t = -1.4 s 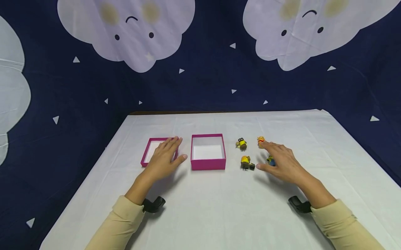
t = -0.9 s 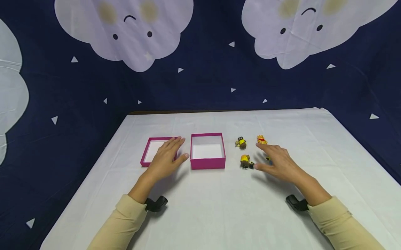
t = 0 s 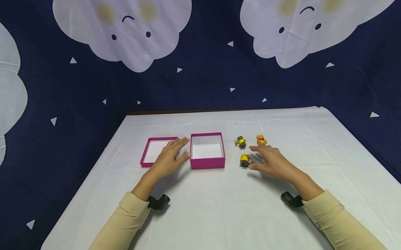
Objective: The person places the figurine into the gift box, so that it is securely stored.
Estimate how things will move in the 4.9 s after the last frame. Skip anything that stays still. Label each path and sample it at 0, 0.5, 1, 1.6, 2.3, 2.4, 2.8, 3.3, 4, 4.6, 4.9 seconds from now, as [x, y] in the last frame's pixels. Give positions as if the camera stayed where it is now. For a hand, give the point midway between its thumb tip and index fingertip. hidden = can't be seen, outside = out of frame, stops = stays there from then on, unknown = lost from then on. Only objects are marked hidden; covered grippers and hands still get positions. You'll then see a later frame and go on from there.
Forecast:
yellow and brown minion figurine: [245, 160] [245, 160] [245, 160] [245, 160] [245, 160] [244, 160] [244, 160] [244, 159] [238, 154] [231, 150] [227, 147]
right hand: [250, 157] [248, 157] [248, 158] [247, 158] [245, 159] [245, 159] [245, 159] [244, 158] [239, 153] [231, 149] [227, 147]

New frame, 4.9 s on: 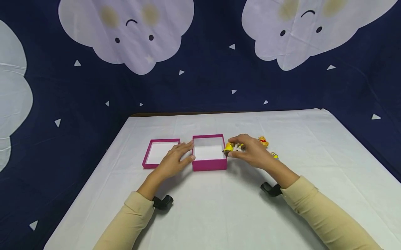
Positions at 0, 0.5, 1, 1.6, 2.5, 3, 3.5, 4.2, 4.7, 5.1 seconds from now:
yellow and brown minion figurine: [229, 149] [219, 146] [211, 145] [204, 146] [199, 152] [199, 157] stops
right hand: [229, 148] [219, 146] [211, 144] [204, 145] [198, 152] [199, 156] stops

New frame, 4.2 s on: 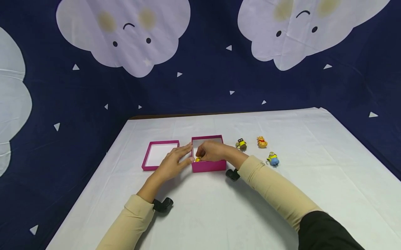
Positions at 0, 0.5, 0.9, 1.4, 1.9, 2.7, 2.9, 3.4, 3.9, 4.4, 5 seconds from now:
right hand: [198, 160] [200, 159] [200, 159] [198, 159] [198, 158] [205, 148] [207, 148] [221, 147] [237, 146] [253, 148] [265, 151]

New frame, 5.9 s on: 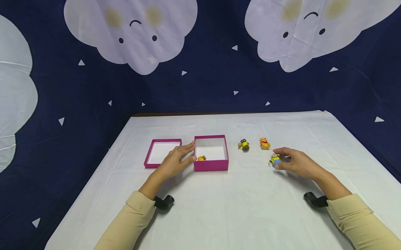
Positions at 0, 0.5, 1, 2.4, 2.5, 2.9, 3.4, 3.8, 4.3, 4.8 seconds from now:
yellow minion figurine in blue overalls: [275, 160] [275, 161] [275, 161] [266, 154] [264, 153] [258, 152] [249, 149] [242, 147] [234, 146] [224, 146]
right hand: [275, 159] [275, 160] [276, 159] [266, 152] [264, 152] [259, 151] [249, 148] [242, 148] [233, 146] [225, 146]

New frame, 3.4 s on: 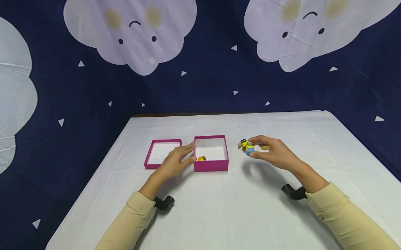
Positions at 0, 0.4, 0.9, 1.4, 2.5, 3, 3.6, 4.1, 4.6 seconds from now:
yellow minion figurine in blue overalls: [249, 149] [242, 147] [234, 146] [224, 146] [217, 151] [216, 154] [216, 157] stops
right hand: [249, 148] [241, 148] [233, 146] [225, 146] [216, 152] [217, 154] stops

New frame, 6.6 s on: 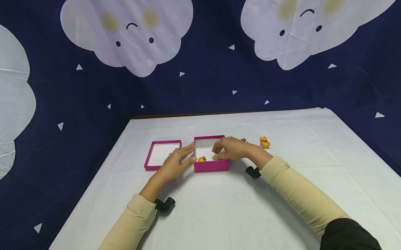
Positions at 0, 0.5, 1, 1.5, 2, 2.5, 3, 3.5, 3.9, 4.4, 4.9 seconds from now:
right hand: [215, 156] [220, 144] [231, 135] [245, 132] [256, 133] [261, 135] [262, 139] unknown

